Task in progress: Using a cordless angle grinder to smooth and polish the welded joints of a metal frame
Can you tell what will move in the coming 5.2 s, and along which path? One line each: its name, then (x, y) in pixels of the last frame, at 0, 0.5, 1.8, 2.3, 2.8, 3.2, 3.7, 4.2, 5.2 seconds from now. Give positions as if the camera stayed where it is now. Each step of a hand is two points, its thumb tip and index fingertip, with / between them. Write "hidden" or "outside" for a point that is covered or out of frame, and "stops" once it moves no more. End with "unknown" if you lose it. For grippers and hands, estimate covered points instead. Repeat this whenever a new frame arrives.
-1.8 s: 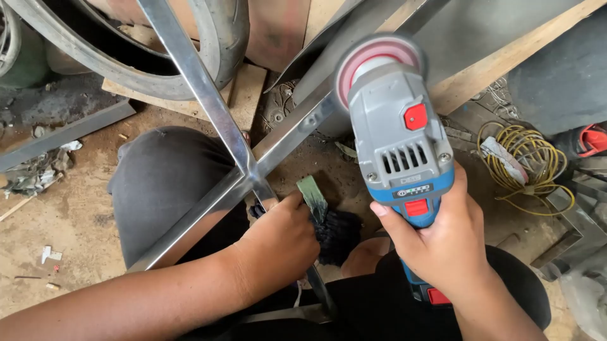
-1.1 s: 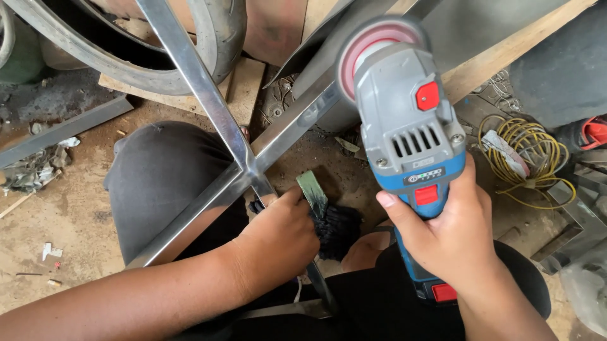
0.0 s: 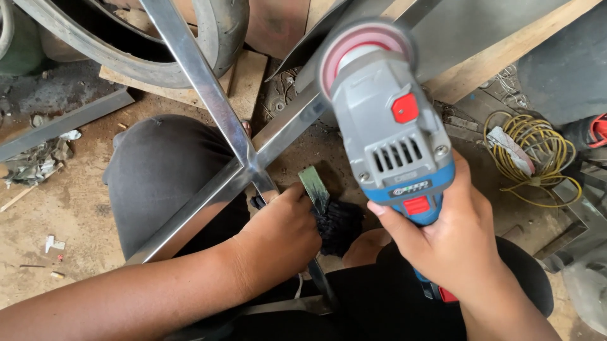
blue and grey cordless angle grinder: (398, 159) (378, 171) (380, 163) (454, 113) (454, 118) (546, 108) outside outside outside
shiny cross-braced metal frame: (250, 166) (250, 166) (250, 165) (246, 164) (247, 163) (240, 159) (242, 157) (246, 154) (248, 159)
left hand: (298, 239)/(283, 252) (300, 240)/(285, 251) (301, 243)/(285, 250) (296, 237)/(281, 252) (296, 237)/(280, 252) (307, 273)/(295, 237) unknown
right hand: (379, 210)/(436, 151) (365, 219)/(419, 147) (368, 212)/(424, 141) (414, 149)/(471, 99) (413, 152)/(466, 103) (512, 124)/(522, 119) outside outside outside

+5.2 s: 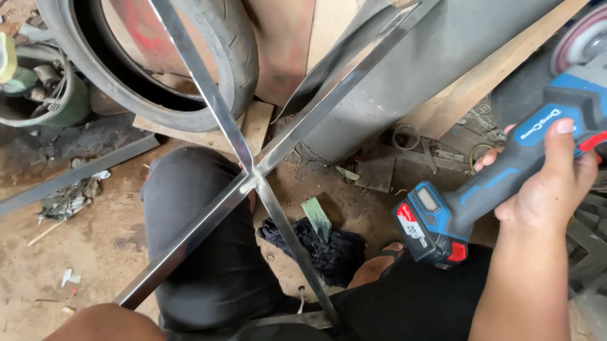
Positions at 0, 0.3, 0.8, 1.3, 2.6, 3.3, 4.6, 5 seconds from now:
blue and grey cordless angle grinder: (536, 137) (526, 125) (446, 137) (432, 147) (498, 145) (496, 144) (433, 150) (444, 135)
right hand: (560, 120)/(537, 124) (522, 131)/(505, 132) (424, 166)/(438, 147) (407, 180)/(433, 152) (456, 173)/(461, 156) (429, 205)/(413, 189) (413, 201)/(420, 183) (414, 192)/(431, 168)

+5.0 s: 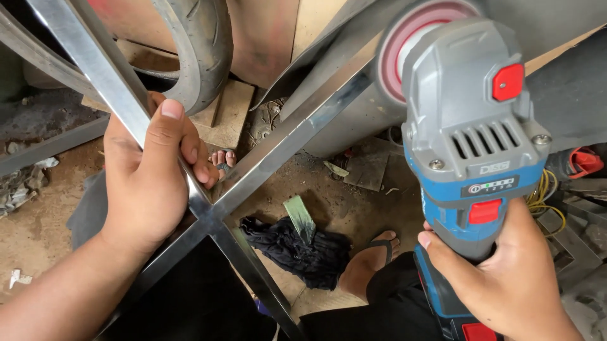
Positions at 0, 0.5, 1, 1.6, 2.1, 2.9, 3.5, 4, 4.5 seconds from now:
blue and grey cordless angle grinder: (472, 166) (443, 175) (428, 171) (424, 162) (411, 172) (423, 167) (413, 177) (397, 187) (369, 205)
left hand: (172, 102)/(180, 143) (169, 102)/(174, 130) (167, 99)/(178, 145) (144, 86)/(164, 134) (107, 86)/(166, 112) (117, 83)/(168, 116) stops
right hand: (425, 235)/(449, 205) (408, 233)/(443, 169) (402, 231)/(431, 168) (398, 227)/(427, 171) (393, 235)/(424, 185) (393, 229)/(426, 177) (388, 240)/(419, 178) (383, 248)/(417, 192) (372, 264)/(403, 189)

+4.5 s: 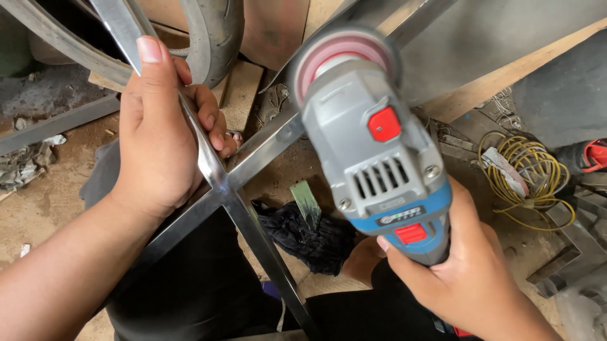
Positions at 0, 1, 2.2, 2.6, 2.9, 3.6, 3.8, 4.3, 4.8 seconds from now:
blue and grey cordless angle grinder: (387, 188) (377, 193) (394, 185) (397, 181) (373, 200) (469, 147) (477, 142) (534, 137) (490, 143)
left hand: (144, 43)/(191, 86) (154, 43)/(193, 90) (159, 52)/(185, 90) (160, 54)/(183, 94) (160, 56)/(186, 95) (168, 58)/(187, 95) (167, 57)/(189, 92) (157, 51)/(192, 88) (163, 47)/(189, 84)
right hand: (389, 246)/(424, 172) (384, 256)/(416, 179) (382, 255)/(423, 210) (382, 251)/(417, 200) (372, 266)/(408, 199) (421, 213)/(465, 175) (425, 209)/(470, 174) (455, 197)/(513, 178) (439, 206)/(485, 174)

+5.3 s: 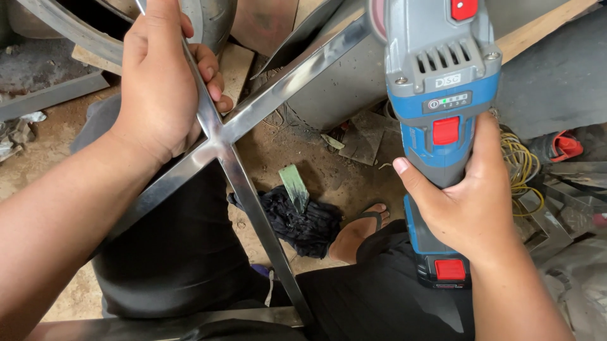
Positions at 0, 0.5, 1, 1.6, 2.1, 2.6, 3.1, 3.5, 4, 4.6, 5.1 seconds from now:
blue and grey cordless angle grinder: (442, 99) (444, 96) (442, 104) (428, 112) (443, 106) (413, 125) (424, 124) (429, 120) (418, 129) (392, 146) (372, 160)
left hand: outside/(184, 35) outside/(184, 33) outside/(187, 38) outside/(189, 41) outside/(190, 41) (173, 8)/(190, 41) (172, 9)/(190, 42) (181, 20)/(190, 44) stops
right hand: (405, 160)/(445, 118) (403, 158)/(443, 122) (403, 167)/(441, 125) (394, 175)/(434, 129) (403, 167)/(443, 134) (389, 187)/(424, 141) (396, 187)/(432, 145) (397, 183)/(433, 140) (393, 189)/(427, 148) (383, 208)/(413, 166) (373, 219)/(404, 148)

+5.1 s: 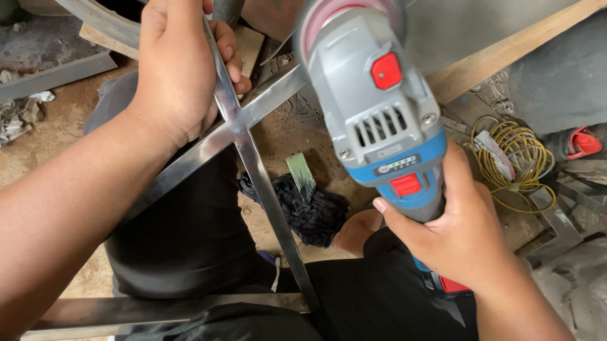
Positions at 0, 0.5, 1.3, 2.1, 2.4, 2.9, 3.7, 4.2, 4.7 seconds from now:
blue and grey cordless angle grinder: (387, 144) (396, 140) (389, 141) (428, 121) (392, 142) (412, 128) (381, 139) (396, 121) (416, 108)
right hand: (385, 206)/(421, 132) (388, 204)/(421, 145) (384, 204)/(410, 149) (403, 190)/(437, 152) (387, 206)/(421, 141) (393, 195)/(430, 154) (378, 202)/(415, 129) (382, 191)/(417, 138) (393, 177)/(428, 130)

